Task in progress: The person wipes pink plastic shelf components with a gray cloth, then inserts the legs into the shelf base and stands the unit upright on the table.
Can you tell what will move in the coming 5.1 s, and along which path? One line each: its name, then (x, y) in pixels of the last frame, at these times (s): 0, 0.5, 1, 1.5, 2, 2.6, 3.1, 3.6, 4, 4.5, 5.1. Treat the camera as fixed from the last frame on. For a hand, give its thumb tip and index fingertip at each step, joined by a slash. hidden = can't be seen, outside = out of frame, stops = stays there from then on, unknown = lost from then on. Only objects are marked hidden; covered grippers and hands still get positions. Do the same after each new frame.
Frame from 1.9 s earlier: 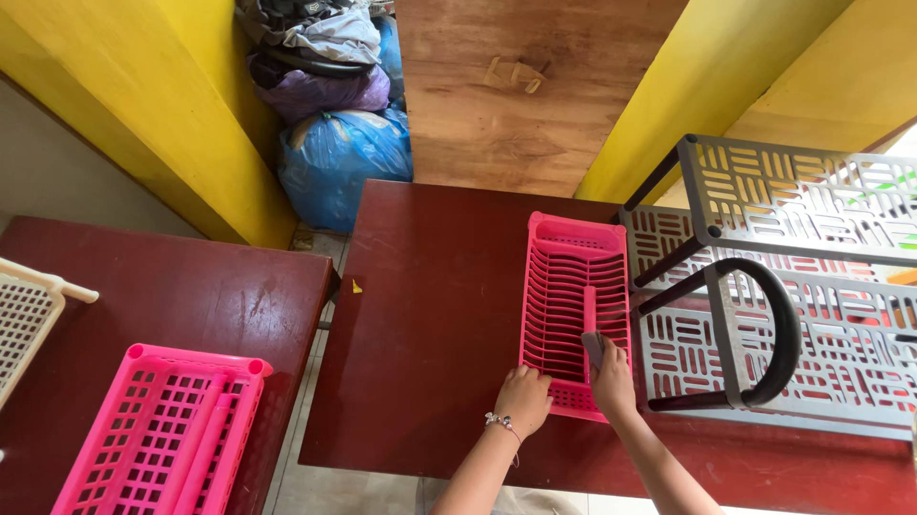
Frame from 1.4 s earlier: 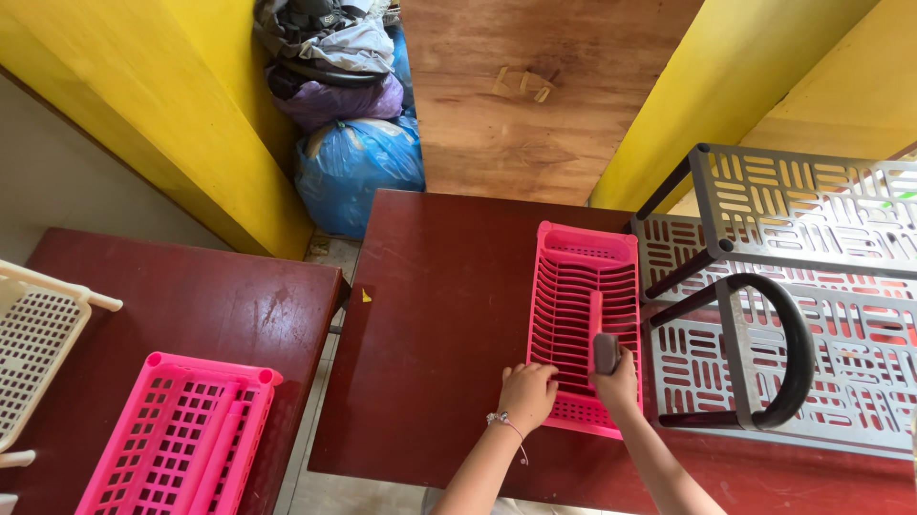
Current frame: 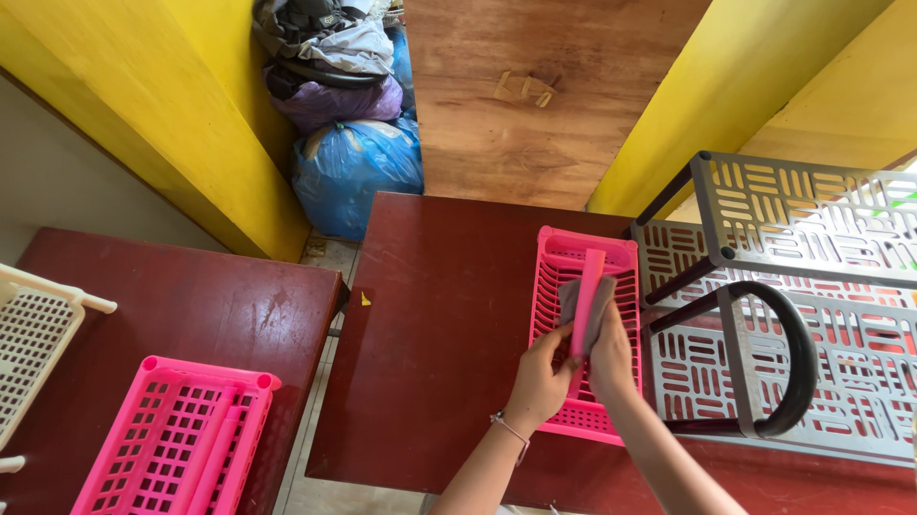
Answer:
gray cloth: (587, 305) (602, 295) (619, 283) (601, 291) (615, 285) (605, 283) (591, 292) (610, 306) (566, 313) (544, 341) (546, 320)
pink plastic tube leg: (586, 315) (591, 327) (593, 320) (589, 329) (597, 339) (591, 341) (590, 339) (567, 332) (557, 329) (530, 328) (551, 305)
left hand: (579, 360)/(574, 324) (582, 378)/(578, 337) (583, 368)/(575, 326) (583, 356)/(588, 348) (588, 358)/(598, 349) (588, 356)/(600, 352) (591, 368)/(590, 355) (567, 360)/(569, 344) (556, 366)/(541, 321) (505, 314)/(512, 309) (510, 329)/(504, 330)
right hand: (610, 303)/(587, 295) (630, 281)/(600, 281) (635, 277)/(622, 273) (631, 280)/(604, 286) (649, 269)/(611, 274) (644, 264)/(611, 271) (623, 277)/(592, 286) (643, 284)/(614, 291) (560, 313)/(555, 299) (545, 352)/(548, 321) (570, 331)/(548, 318)

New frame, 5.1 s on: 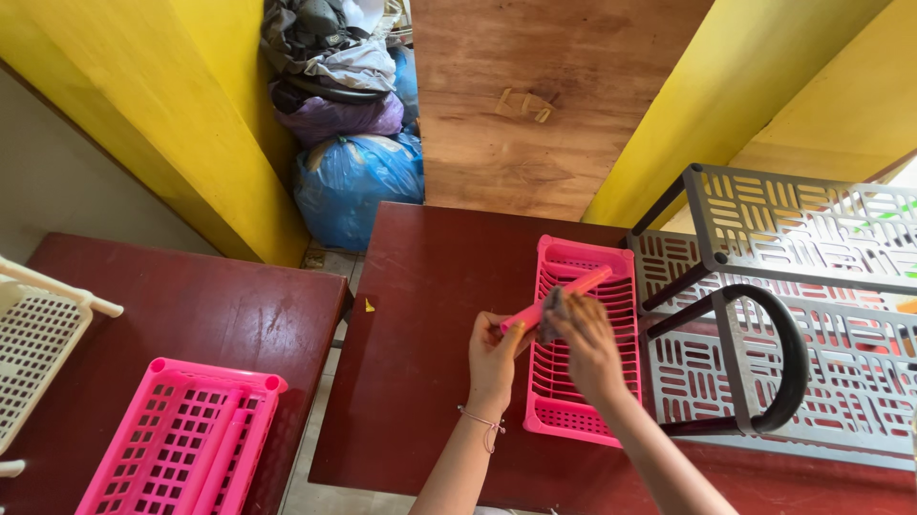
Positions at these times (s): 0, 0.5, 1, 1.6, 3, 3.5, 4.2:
gray cloth: (552, 313) (577, 293) (573, 294) (565, 301) (589, 304) (581, 308) (593, 300)
pink plastic tube leg: (556, 299) (556, 300) (557, 302) (556, 305) (584, 283) stops
left hand: (517, 321)/(512, 323) (530, 327)/(522, 324) (533, 330)/(524, 329) (539, 334)/(527, 334) (554, 349)/(540, 341) (553, 352)/(538, 345) (549, 340)/(536, 335)
right hand: (575, 324)/(553, 311) (599, 303)/(575, 294) (592, 314)/(570, 291) (587, 316)/(561, 300) (589, 311)/(579, 293) (580, 313)/(572, 285) (601, 307)/(583, 286)

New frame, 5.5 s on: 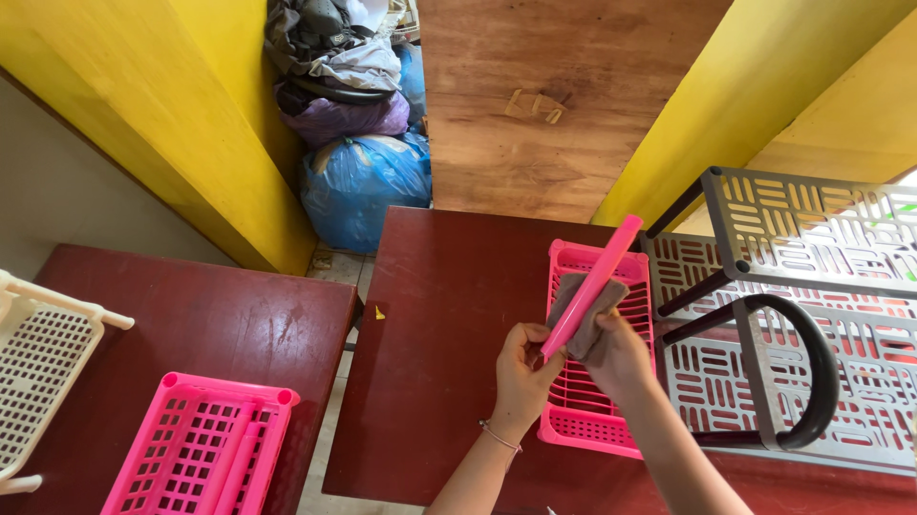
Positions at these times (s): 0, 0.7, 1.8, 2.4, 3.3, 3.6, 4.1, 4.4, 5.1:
gray cloth: (589, 312) (592, 309) (620, 300) (580, 331) (601, 344) (617, 345) (617, 339) (575, 357) (611, 314)
pink plastic tube leg: (590, 288) (575, 283) (577, 295) (584, 305) (581, 354) (592, 357) (589, 351) (586, 343) (577, 334)
left hand: (564, 349)/(551, 340) (562, 347)/(549, 342) (552, 341)/(542, 334) (553, 351)/(549, 343) (559, 369)/(559, 357) (573, 377)/(568, 362) (566, 375)/(550, 336) (549, 376)/(512, 313) (545, 358)/(532, 324)
right hand: (599, 313)/(576, 287) (596, 309)/(587, 290) (617, 300)/(629, 288) (575, 356)/(556, 338) (597, 355)/(581, 334) (598, 360)/(588, 330) (605, 355)/(588, 323) (569, 382)/(546, 358) (609, 324)/(608, 292)

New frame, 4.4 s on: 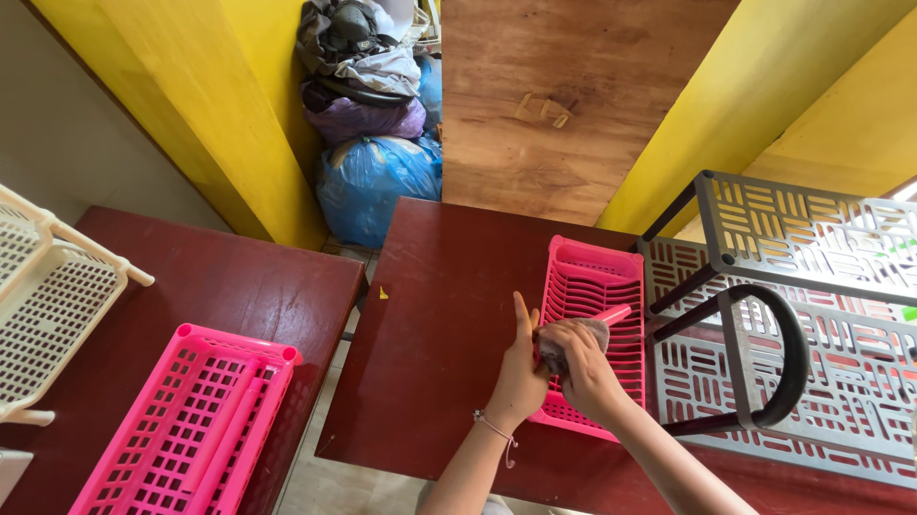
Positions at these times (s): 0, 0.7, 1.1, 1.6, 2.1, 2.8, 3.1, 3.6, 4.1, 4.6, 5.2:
gray cloth: (573, 340) (610, 306) (619, 305) (617, 304) (617, 310) (595, 314) (608, 309) (552, 315) (538, 314) (525, 313) (512, 339)
pink plastic tube leg: (585, 328) (577, 320) (585, 310) (569, 317) (568, 314) (556, 312) (565, 319) (554, 313) (535, 309) (527, 314) (512, 295)
left hand: (548, 358)/(516, 295) (544, 338)/(534, 307) (551, 338)/(554, 321) (539, 336)/(544, 322) (529, 331)/(537, 317) (528, 331)/(532, 317) (534, 338)/(537, 326) (539, 353)/(538, 337) (517, 346)/(518, 320) (510, 352)/(511, 325) (503, 339)/(499, 313)
right hand: (566, 366)/(545, 338) (608, 315)/(609, 282) (642, 283)/(635, 268) (646, 271)/(625, 260) (651, 280)/(629, 267) (628, 290)/(619, 276) (632, 281)/(620, 280) (567, 304)/(561, 295) (553, 309)/(552, 299) (551, 301)/(544, 293) (539, 320)/(519, 315)

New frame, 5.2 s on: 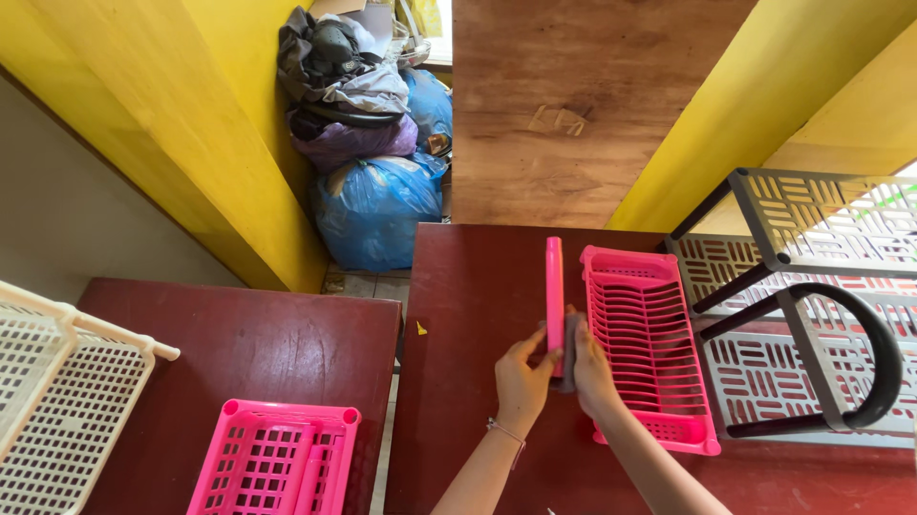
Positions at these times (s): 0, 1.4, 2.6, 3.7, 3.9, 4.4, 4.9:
gray cloth: (569, 352) (623, 397) (614, 443) hidden hidden hidden hidden
pink plastic tube leg: (555, 303) (622, 375) (368, 491) (246, 500) (207, 459) (180, 457) (163, 473)
pink lattice shelf base: (275, 472) (275, 472) outside outside outside outside outside
left hand: (557, 352)/(547, 325) (604, 389)/(588, 389) outside outside outside stops
right hand: (585, 324)/(559, 320) (616, 369)/(607, 335) (382, 454)/(378, 450) (296, 463)/(300, 459) (254, 429)/(248, 419) (236, 432)/(238, 414) (231, 445)/(234, 424)

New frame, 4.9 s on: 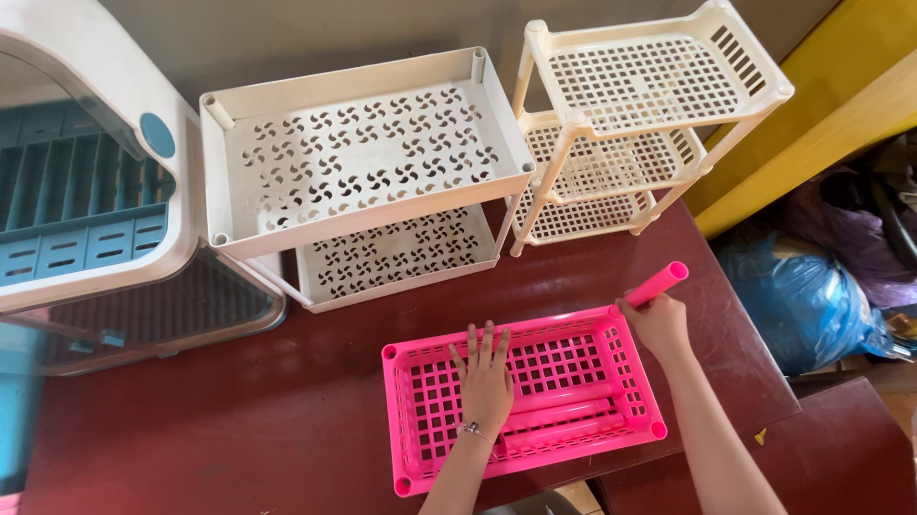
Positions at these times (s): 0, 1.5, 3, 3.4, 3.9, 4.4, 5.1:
pink plastic tube leg: (559, 398) (547, 396) (415, 322) (402, 334) (396, 351) (387, 348) (372, 361)
left hand: (504, 371)/(504, 327) (496, 359)/(495, 332) (382, 359)/(394, 347) (383, 348)/(392, 341) (398, 353)/(393, 339) (402, 367)/(377, 335) (380, 345)/(416, 357)
right hand: (621, 303)/(631, 296) (605, 393)/(578, 374) (403, 359)/(403, 341) (398, 362)/(395, 346) (404, 366)/(400, 351) (394, 369)/(389, 355) (393, 368)/(390, 348)

